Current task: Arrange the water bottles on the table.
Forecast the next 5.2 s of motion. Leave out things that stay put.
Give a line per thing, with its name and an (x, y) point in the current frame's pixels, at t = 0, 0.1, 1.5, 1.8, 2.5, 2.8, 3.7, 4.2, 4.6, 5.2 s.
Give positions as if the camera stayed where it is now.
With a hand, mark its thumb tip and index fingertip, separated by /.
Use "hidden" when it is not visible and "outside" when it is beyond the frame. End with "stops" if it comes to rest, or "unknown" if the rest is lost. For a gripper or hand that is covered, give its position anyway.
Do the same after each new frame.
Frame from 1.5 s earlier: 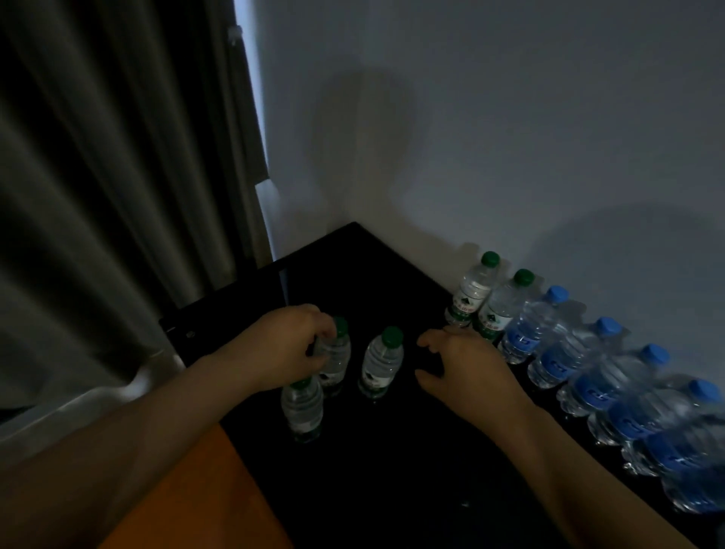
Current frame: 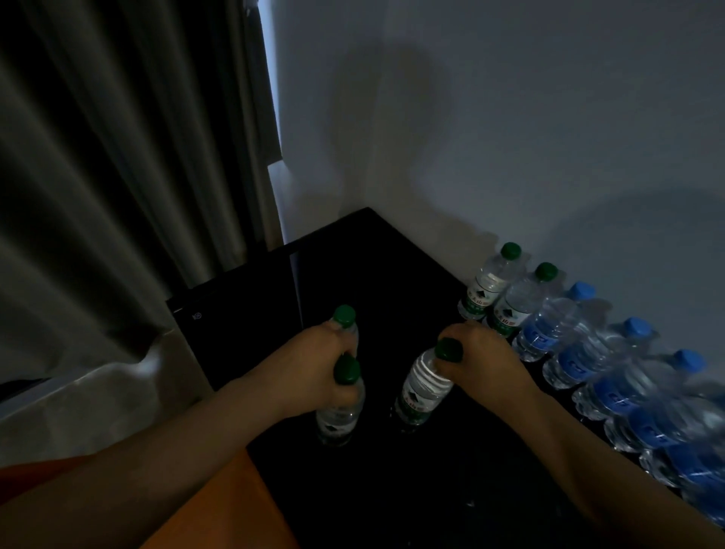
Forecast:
green-capped water bottle: (341, 403) (359, 390) (425, 261) (422, 251) (439, 231) (438, 235) (430, 234) stops
green-capped water bottle: (427, 384) (435, 378) (466, 251) (463, 253) stops
green-capped water bottle: (346, 332) (346, 332) (346, 332) (346, 332) (346, 332) (346, 332) (346, 332) (346, 332) (346, 332) (289, 342)
left hand: (361, 388)/(350, 368) (375, 375)/(364, 356) (436, 254)/(432, 241) (433, 237)/(427, 228) (453, 219)/(446, 211) (453, 222)/(448, 209) (434, 222)/(426, 206) (341, 265)/(341, 253) (274, 320)/(277, 306) (245, 365)/(250, 347)
right hand: (440, 359)/(445, 355) (452, 353)/(454, 348) (475, 233)/(480, 230) (475, 235)/(477, 232) (475, 235)/(478, 235) (477, 234)/(479, 235) (470, 232)/(479, 218) (404, 281)/(401, 254) (337, 335)/(333, 304) (335, 327)/(333, 317)

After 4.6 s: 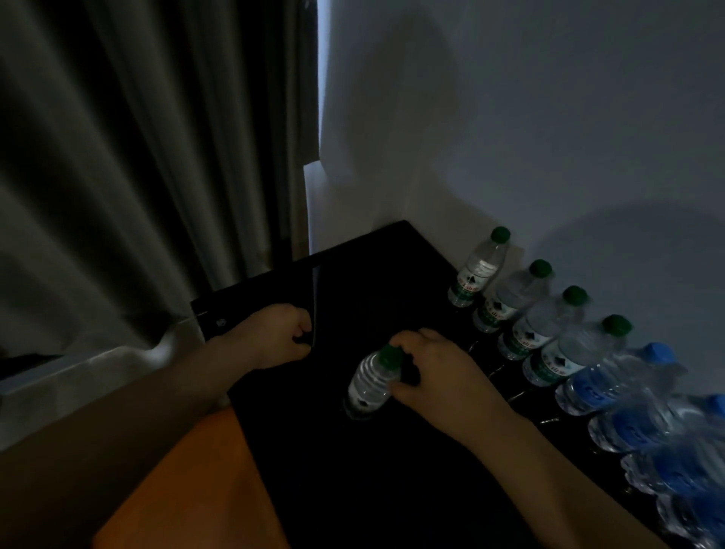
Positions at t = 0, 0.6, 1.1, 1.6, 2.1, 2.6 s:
green-capped water bottle: (373, 383) (371, 385) (409, 294) (440, 251) (451, 248) (454, 251)
left hand: (308, 346)/(311, 330) (274, 396)/(280, 374) (331, 340)/(332, 329) (370, 304)/(369, 293) (390, 296)/(390, 287) (391, 295)/(389, 287)
right hand: (383, 381)/(382, 344) (378, 367)/(376, 354) (418, 266)/(423, 260) (451, 220)/(455, 216) (461, 218)/(467, 211) (468, 223)/(475, 214)

